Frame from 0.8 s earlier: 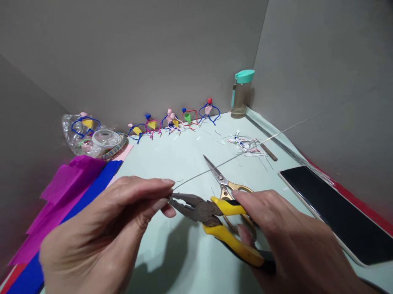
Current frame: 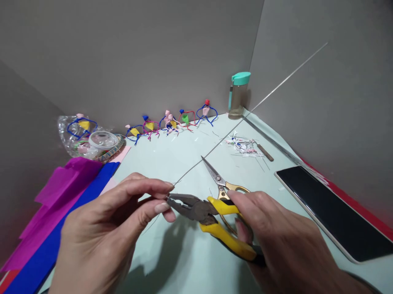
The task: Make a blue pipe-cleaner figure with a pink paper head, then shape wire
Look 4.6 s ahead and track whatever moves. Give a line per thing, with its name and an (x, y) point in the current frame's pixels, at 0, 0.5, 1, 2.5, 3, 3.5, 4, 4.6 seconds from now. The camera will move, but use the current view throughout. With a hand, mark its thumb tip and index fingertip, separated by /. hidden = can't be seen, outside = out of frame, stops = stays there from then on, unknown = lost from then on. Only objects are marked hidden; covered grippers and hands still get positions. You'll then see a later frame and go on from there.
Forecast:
yellow and black pliers: (212, 217) (210, 221) (209, 222) (220, 236) (221, 229) (223, 229) (219, 235) hidden
long thin metal wire: hidden (254, 156) (258, 192) (247, 204) (253, 216) (256, 237) (250, 163) (247, 164)
right hand: (250, 219)/(227, 194) (252, 225)/(223, 197) (252, 235)/(223, 204) (246, 277)/(214, 262) (240, 259)/(217, 254) (238, 262)/(216, 248) outside/(207, 262) unknown

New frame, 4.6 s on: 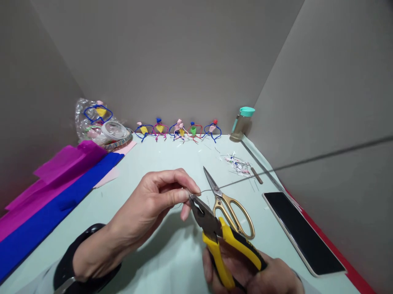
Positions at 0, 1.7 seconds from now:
long thin metal wire: (264, 172) (250, 150)
left hand: (201, 193)/(199, 198) (182, 189)/(182, 183)

